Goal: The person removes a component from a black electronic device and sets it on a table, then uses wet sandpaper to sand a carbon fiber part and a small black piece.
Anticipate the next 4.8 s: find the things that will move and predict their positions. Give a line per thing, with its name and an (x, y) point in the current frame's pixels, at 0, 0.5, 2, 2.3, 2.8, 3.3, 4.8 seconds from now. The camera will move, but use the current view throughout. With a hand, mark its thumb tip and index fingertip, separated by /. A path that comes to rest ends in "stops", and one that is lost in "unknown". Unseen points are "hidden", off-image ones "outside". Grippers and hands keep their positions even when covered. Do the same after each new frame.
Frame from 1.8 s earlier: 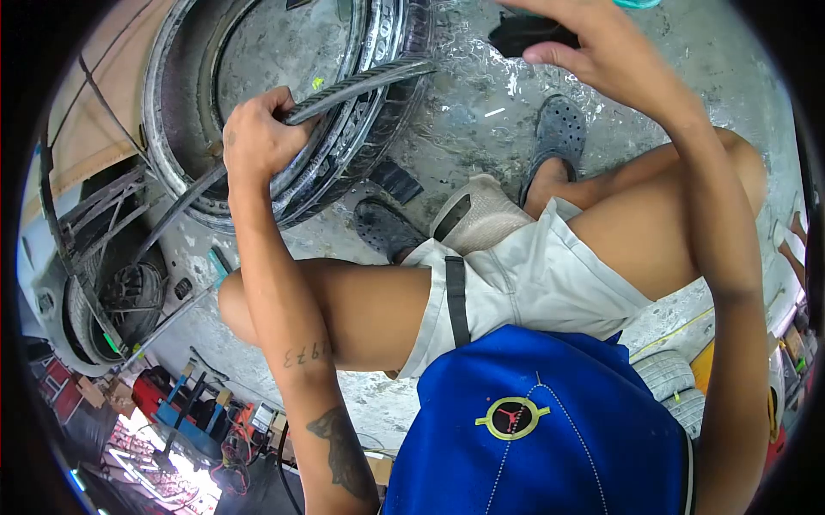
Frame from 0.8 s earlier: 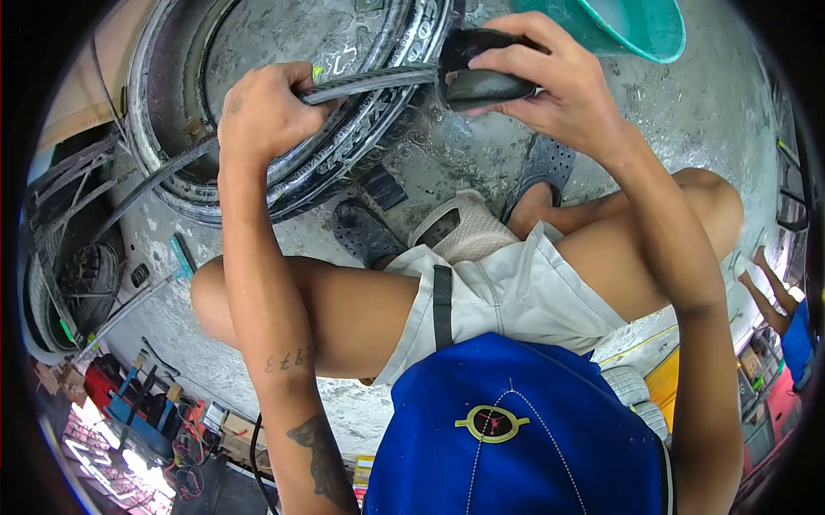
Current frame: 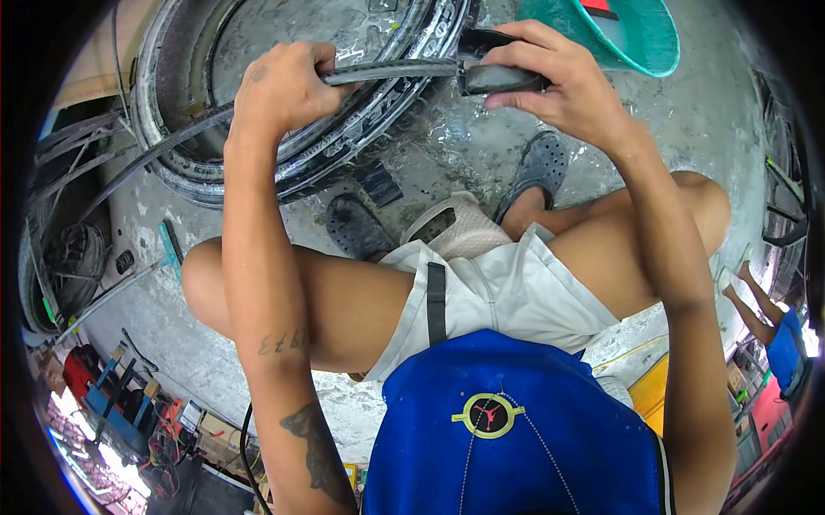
long carbon fiber trim strip: (330, 77) (333, 75) (355, 77) (350, 71) (329, 81) (288, 95) (310, 51)
black sandpaper sheet: (496, 67) (518, 90) (526, 128) (568, 93) (584, 121) (523, 211) (566, 48)
left hand: (352, 81)/(316, 79) (349, 82)/(314, 78) (338, 88)/(322, 76) (320, 91)/(313, 76) (248, 111)/(252, 82) (236, 111)/(222, 101) (513, 99)/(467, 3)
right hand: (501, 94)/(489, 54) (555, 90)/(505, 65) (561, 122)/(495, 94) (603, 98)/(564, 62) (603, 119)/(571, 71) (506, 156)/(453, 100) (585, 78)/(540, 66)

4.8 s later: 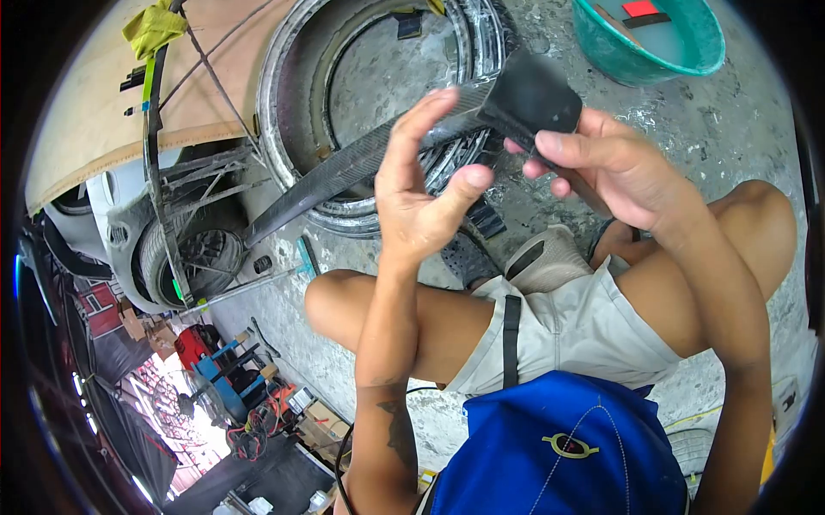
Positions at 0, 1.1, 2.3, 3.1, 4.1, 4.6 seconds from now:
long carbon fiber trim strip: (355, 161) (355, 161) (355, 161) (355, 161) (384, 145) (418, 133)
black sandpaper sheet: (531, 106) (509, 163) (532, 167) (537, 127) (561, 20) (566, 78)
left hand: (497, 167)/(445, 97) (471, 154)/(465, 135) (495, 165)/(485, 155) (501, 155)/(484, 127) (509, 118)/(504, 87) (441, 140)/(444, 92)
right hand: (544, 133)/(522, 127) (521, 162)/(505, 154) (529, 218)/(517, 156) (545, 161)/(529, 137) (572, 41)/(559, 35) (556, 107)/(536, 81)

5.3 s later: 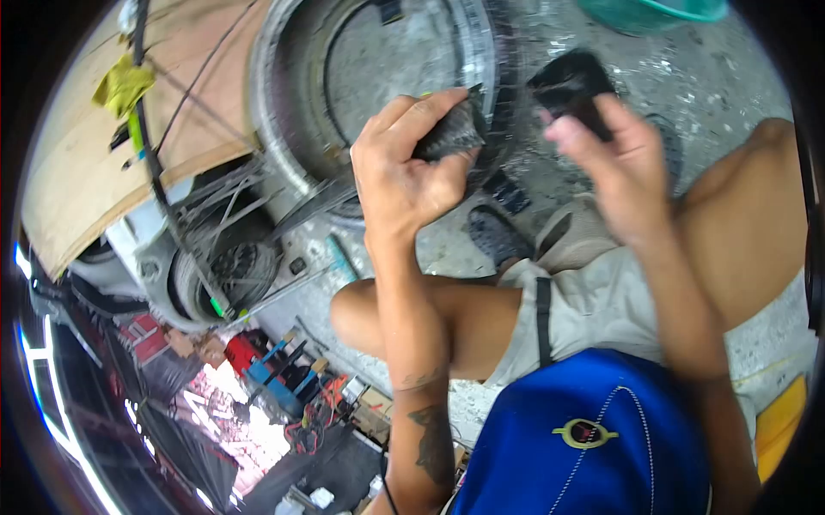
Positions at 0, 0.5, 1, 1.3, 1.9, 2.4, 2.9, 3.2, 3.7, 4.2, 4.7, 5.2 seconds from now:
long carbon fiber trim strip: (432, 139) (391, 154) (399, 152) (397, 153) (389, 151) stops
black sandpaper sheet: (574, 90) (556, 94) (553, 96) (556, 100) (546, 74) (546, 73) (560, 81) (541, 70) (544, 70) (550, 77) stops
left hand: (459, 137)/(454, 95) (501, 110)/(490, 88) (504, 112)/(488, 91) (503, 114)/(490, 90) (502, 101)/(487, 89) stops
right hand: (557, 128)/(547, 108) (541, 113)/(538, 114) (537, 105)/(538, 125) (538, 111)/(541, 130) (530, 82)/(523, 82) (522, 78)/(521, 88) (532, 82)/(531, 85) (527, 81)/(522, 78) (520, 85)/(522, 91) (527, 77)/(520, 81) stops

